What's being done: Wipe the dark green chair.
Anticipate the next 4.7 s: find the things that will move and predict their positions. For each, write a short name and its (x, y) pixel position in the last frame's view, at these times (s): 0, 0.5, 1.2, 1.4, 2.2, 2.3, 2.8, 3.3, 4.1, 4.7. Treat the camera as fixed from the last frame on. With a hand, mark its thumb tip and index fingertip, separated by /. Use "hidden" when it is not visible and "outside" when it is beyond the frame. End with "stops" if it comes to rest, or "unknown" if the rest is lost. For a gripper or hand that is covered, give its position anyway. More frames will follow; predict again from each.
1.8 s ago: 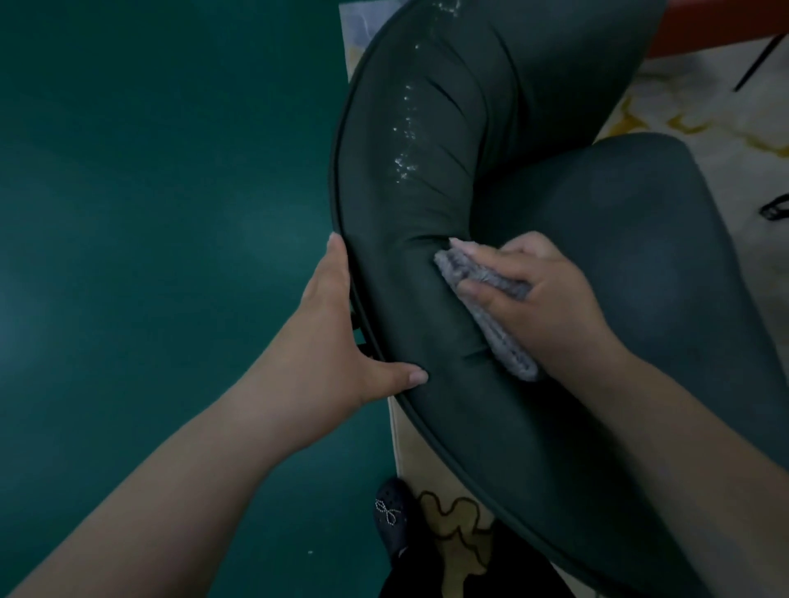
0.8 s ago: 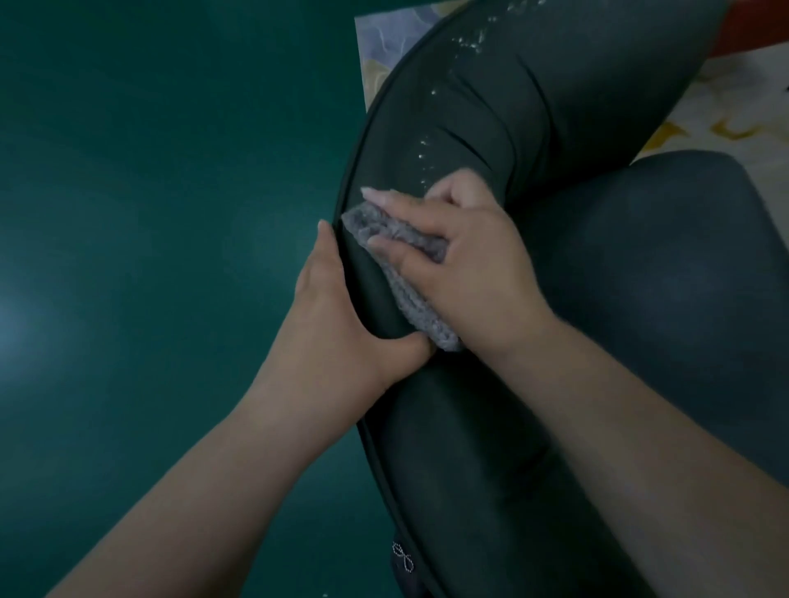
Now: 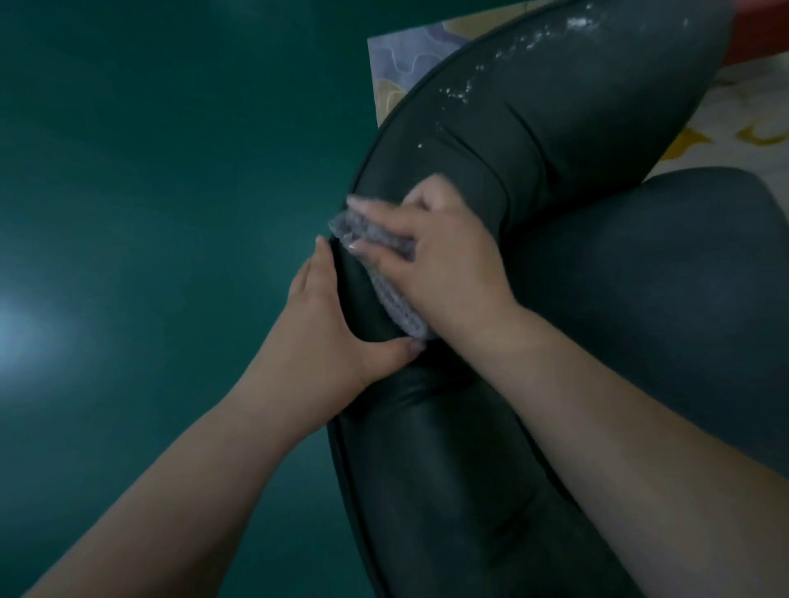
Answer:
grey cleaning cloth: (380, 265) (424, 246) (399, 179) (459, 210) (439, 146) (488, 174) (468, 91) (474, 100) (466, 108) (475, 133)
left hand: (429, 351)/(328, 225) (420, 308)/(350, 183) (381, 268)/(373, 145) (381, 251)/(383, 128) (413, 207)/(405, 98) (415, 205)/(399, 93) (426, 198)/(404, 93) stops
right hand: (361, 229)/(363, 178) (414, 220)/(420, 166) (395, 142)/(409, 96) (455, 173)/(471, 132) (431, 113)/(442, 72) (488, 141)/(503, 101) (459, 49)/(485, 18) (474, 81)/(503, 35) (472, 42)/(481, 113) (460, 139)/(486, 103)

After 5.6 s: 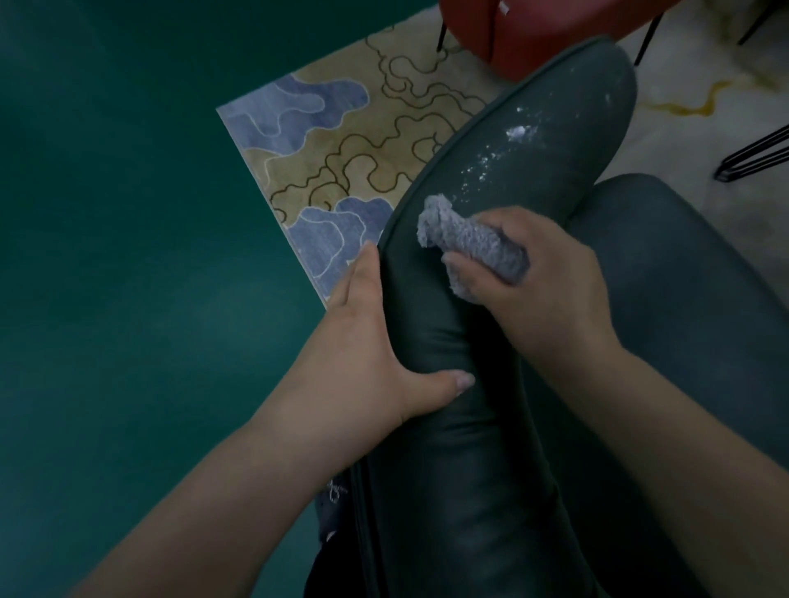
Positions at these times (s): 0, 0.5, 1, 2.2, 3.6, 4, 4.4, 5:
grey cleaning cloth: (469, 244) (487, 190) (523, 127) (573, 85) (631, 102) (621, 52) (613, 168) (569, 197)
left hand: (473, 387)/(379, 228) (470, 290)/(426, 166) (486, 243)/(464, 143) (556, 157)/(544, 80) (607, 135)/(581, 56) (602, 134)/(574, 62) (605, 131)/(576, 63) (588, 93)/(552, 61)
right hand: (445, 250)/(462, 227) (461, 196)/(479, 173) (504, 129)/(520, 114) (560, 86)/(572, 67) (617, 110)/(641, 78) (599, 64)/(621, 27) (598, 166)/(620, 148) (553, 204)/(575, 180)

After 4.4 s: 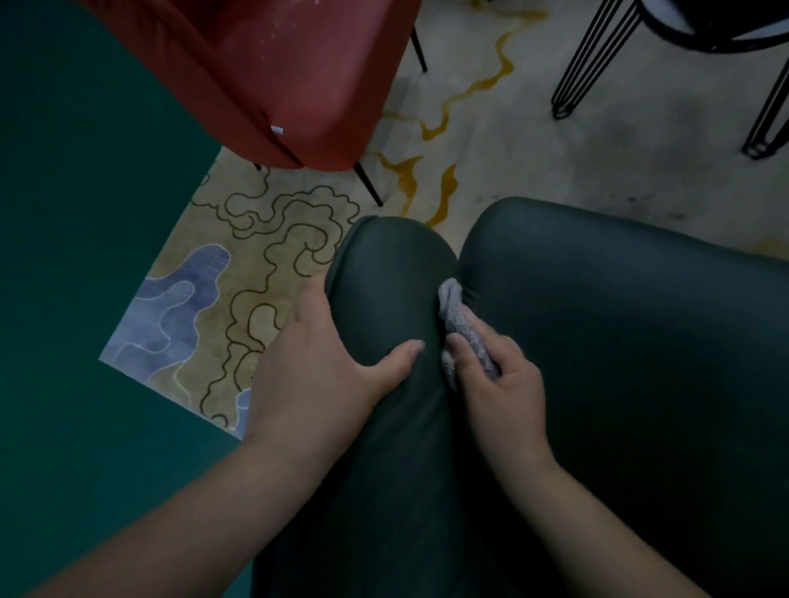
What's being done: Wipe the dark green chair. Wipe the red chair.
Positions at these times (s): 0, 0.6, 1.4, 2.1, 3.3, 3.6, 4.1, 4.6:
grey cleaning cloth: (464, 329) (441, 439) (345, 471) outside outside outside outside outside
left hand: (423, 345)/(343, 271) (377, 302)/(321, 275) (170, 483)/(159, 382) outside outside outside outside outside
right hand: (448, 337)/(455, 303) (431, 459)/(434, 415) (320, 456)/(332, 398) outside outside outside outside outside

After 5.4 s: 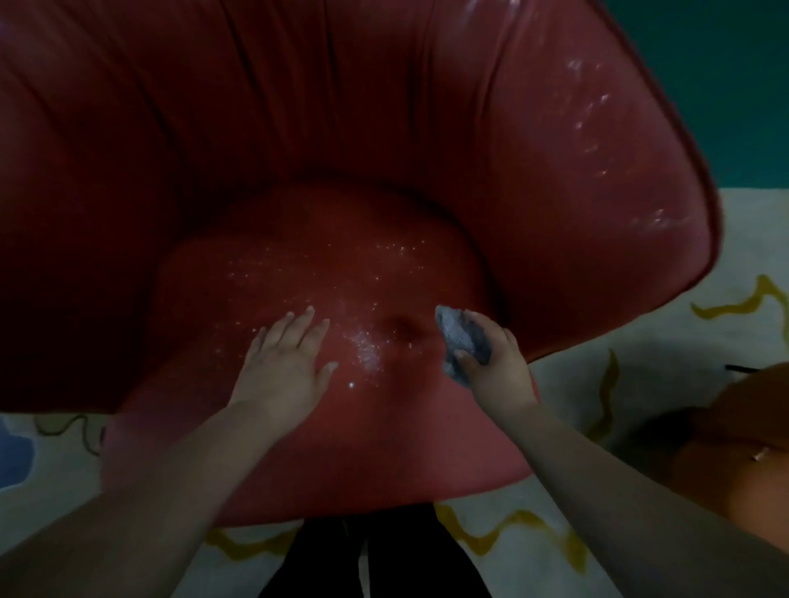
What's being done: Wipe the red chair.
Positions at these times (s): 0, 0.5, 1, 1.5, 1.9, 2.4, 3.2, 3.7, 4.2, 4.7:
grey cleaning cloth: (460, 340) (428, 314) (410, 293) (433, 229) (408, 223) (370, 210) (315, 229) (281, 217) (244, 235) (226, 244)
left hand: (335, 356)/(323, 309) (353, 333)/(344, 297) (353, 298)/(345, 266) (317, 281)/(321, 265) (297, 278)/(292, 252) (275, 231)/(270, 209) (235, 241)/(239, 216) (230, 273)/(223, 242) (219, 299)/(201, 261) (211, 325)/(183, 282)
right hand: (460, 352)/(468, 310) (420, 323)/(433, 297) (411, 304)/(411, 278) (422, 229)/(426, 235) (403, 227)/(402, 212) (373, 213)/(372, 192) (315, 240)/(304, 218) (281, 223)/(276, 207) (249, 242)/(234, 222) (227, 246)/(214, 229)

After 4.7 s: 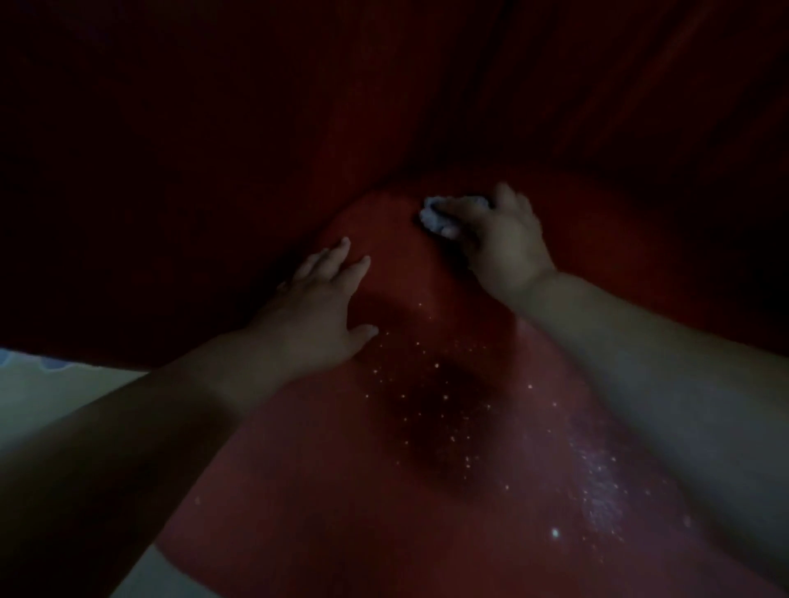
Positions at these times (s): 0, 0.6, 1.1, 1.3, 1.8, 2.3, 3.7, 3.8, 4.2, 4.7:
grey cleaning cloth: (449, 217) (415, 296) (381, 352) (398, 394) (434, 408) (524, 353) (705, 406) (691, 423) (730, 466) (729, 533)
left hand: (380, 324)/(368, 247) (343, 338)/(353, 272) (320, 354)/(334, 292) (316, 370)/(332, 309) (367, 393)/(358, 316) (403, 404)/(396, 310) (502, 377)/(510, 300) (505, 379)/(520, 306) (562, 420)/(597, 355) (535, 411)/(565, 346)
right hand: (451, 221)/(442, 190) (421, 311)/(400, 287) (380, 362)/(363, 347) (400, 400)/(375, 384) (439, 420)/(413, 408) (520, 368)/(506, 337) (690, 421)/(686, 389) (684, 440)/(683, 406) (718, 486)/(730, 447) (703, 552)/(728, 513)

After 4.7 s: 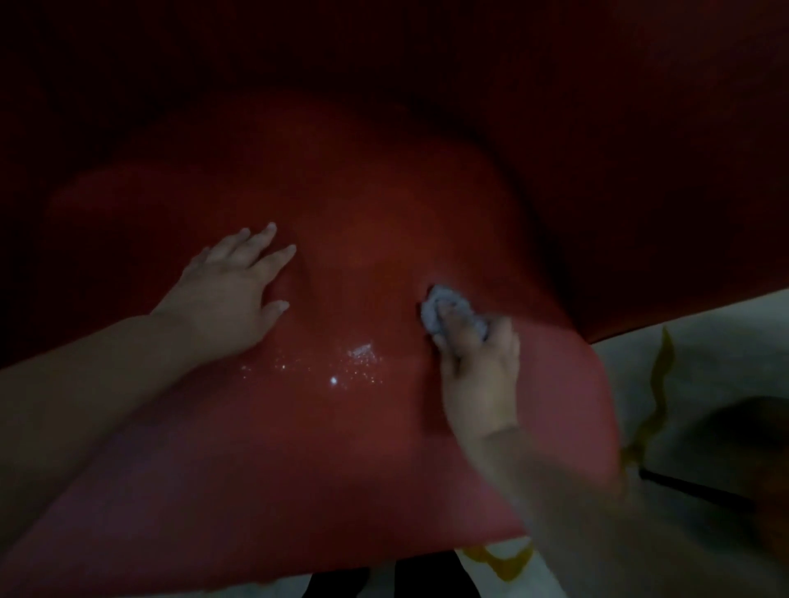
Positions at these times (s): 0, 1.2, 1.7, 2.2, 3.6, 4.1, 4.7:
grey cleaning cloth: (449, 314) (315, 344) (155, 404) (232, 336) hidden hidden hidden
left hand: (288, 301)/(290, 238) (133, 373)/(119, 308) (124, 393)/(106, 327) (134, 404)/(97, 337) unknown
right hand: (441, 338)/(442, 301) (275, 357)/(308, 356) (161, 424)/(134, 393) (247, 357)/(211, 334) unknown

